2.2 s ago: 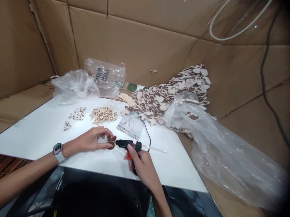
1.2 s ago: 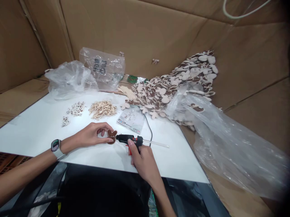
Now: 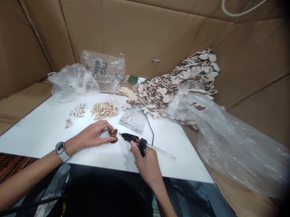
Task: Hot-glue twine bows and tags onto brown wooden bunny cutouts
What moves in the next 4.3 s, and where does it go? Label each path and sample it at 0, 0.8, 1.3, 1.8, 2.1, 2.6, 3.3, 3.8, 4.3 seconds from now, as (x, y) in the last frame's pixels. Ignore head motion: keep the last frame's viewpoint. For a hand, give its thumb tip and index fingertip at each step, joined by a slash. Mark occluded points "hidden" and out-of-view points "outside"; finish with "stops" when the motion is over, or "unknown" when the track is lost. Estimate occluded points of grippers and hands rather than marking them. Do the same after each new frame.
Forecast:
black hot glue gun: (136, 142) (141, 141) (143, 140) (137, 124) (130, 109) (128, 113) (133, 112) (129, 115) (127, 117)
cream twine bow: hidden (97, 119) (99, 128) (106, 123) (114, 122) (113, 126) (115, 125) (113, 130) (113, 133)
left hand: (115, 138)/(113, 132) (95, 120)/(94, 120) (99, 125)/(97, 128) (105, 121)/(105, 126) (111, 121)/(111, 125) (112, 124)/(113, 127) (114, 124)/(115, 125) (111, 127)/(112, 129) (109, 128)/(112, 132)
right hand: (131, 140)/(130, 152) (136, 138)/(133, 151) (133, 141)/(135, 151) (125, 128)/(130, 138) (115, 120)/(119, 121) (114, 124)/(118, 126) (118, 122)/(122, 123) (117, 127)/(121, 127) (117, 130)/(119, 128)

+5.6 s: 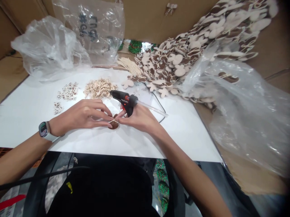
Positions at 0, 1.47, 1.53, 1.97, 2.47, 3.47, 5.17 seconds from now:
black hot glue gun: (126, 101) (155, 120) (155, 119) (154, 120) (156, 121) (153, 122) (137, 124)
brown bunny cutout: (114, 123) (112, 123) (112, 123) (112, 123) (112, 123) (113, 122) (116, 141)
cream twine bow: (113, 121) (113, 120) (113, 120) (113, 120) (113, 120) (113, 120) (116, 140)
cream twine bow: (75, 160) (75, 160) (75, 162) (74, 169) (73, 180) hidden hidden
right hand: (118, 117)/(118, 119) (133, 126)/(140, 128) (133, 126)/(140, 128) (134, 126)/(139, 128) (136, 127)/(142, 127) (135, 128)/(136, 130) (123, 130)/(125, 129)

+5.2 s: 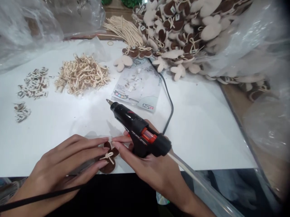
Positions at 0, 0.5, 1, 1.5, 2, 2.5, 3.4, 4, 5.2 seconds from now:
black hot glue gun: (138, 130) (174, 140) (166, 178) (149, 188) (151, 188) (152, 188) (153, 158) (182, 151) (131, 149)
cream twine bow: (109, 156) (110, 155) (113, 150) stops
left hand: (96, 165)/(108, 150) (91, 170)/(108, 157) (100, 155)/(110, 147) (101, 154)/(111, 149) (100, 152)/(110, 149) (101, 151)/(111, 148) (101, 151)/(110, 149) (97, 152)/(109, 150) (93, 156)/(111, 153)
right hand: (117, 141)/(120, 139) (133, 147)/(135, 149) (160, 191)/(162, 189) (139, 194)/(147, 186) (142, 189)/(146, 185) (143, 190)/(148, 189) (140, 162)/(158, 178) (144, 164)/(156, 160) (111, 165)/(123, 153)

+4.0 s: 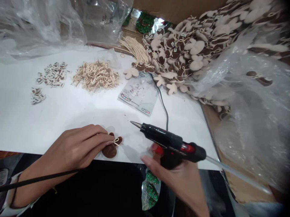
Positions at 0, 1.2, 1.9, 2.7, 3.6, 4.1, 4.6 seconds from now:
black hot glue gun: (170, 145) (130, 141) (129, 141) stops
left hand: (102, 139)/(113, 139) (99, 142)/(114, 141) (91, 138)/(112, 142) (107, 141)/(113, 141) stops
right hand: (140, 152)/(149, 152) (112, 152)/(123, 143) (112, 151)/(123, 142) (112, 153)/(125, 145) stops

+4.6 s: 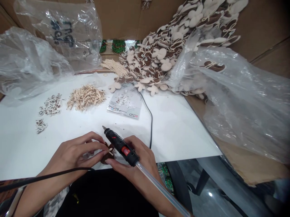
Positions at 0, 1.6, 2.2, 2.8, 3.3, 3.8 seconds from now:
black hot glue gun: (121, 147) (127, 144) (126, 143) (152, 132) (145, 149) (141, 148)
brown bunny cutout: (107, 155) (102, 156) (103, 155) (103, 155) (104, 151) (103, 149)
cream twine bow: (110, 151) (107, 152) (107, 151) (107, 150) (106, 147) (105, 146)
right hand: (109, 159)/(119, 151) (106, 158)/(119, 148) (106, 159)/(118, 146) (125, 148)/(131, 138) (133, 160)/(143, 158) (133, 152)/(138, 155)

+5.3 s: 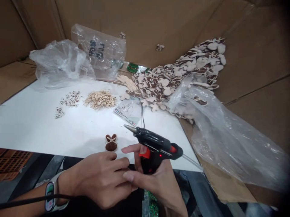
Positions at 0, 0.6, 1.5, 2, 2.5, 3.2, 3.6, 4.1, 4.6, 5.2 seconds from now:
black hot glue gun: (155, 146) (150, 153) (167, 151) (159, 144) (138, 155) (139, 150) (139, 150) (141, 151) (140, 151) (132, 151)
left hand: (133, 180)/(121, 187) (132, 191)/(123, 197) (126, 181)/(113, 188) (108, 165)/(105, 173) unknown
right hand: (118, 174)/(122, 152) (115, 179)/(118, 166) (129, 164)/(140, 154) (125, 157)/(134, 153) (115, 183)/(125, 151) (117, 171)/(125, 145) (118, 168)/(123, 145) (123, 157)/(125, 147) (125, 155)/(127, 147) (120, 157)/(122, 146)

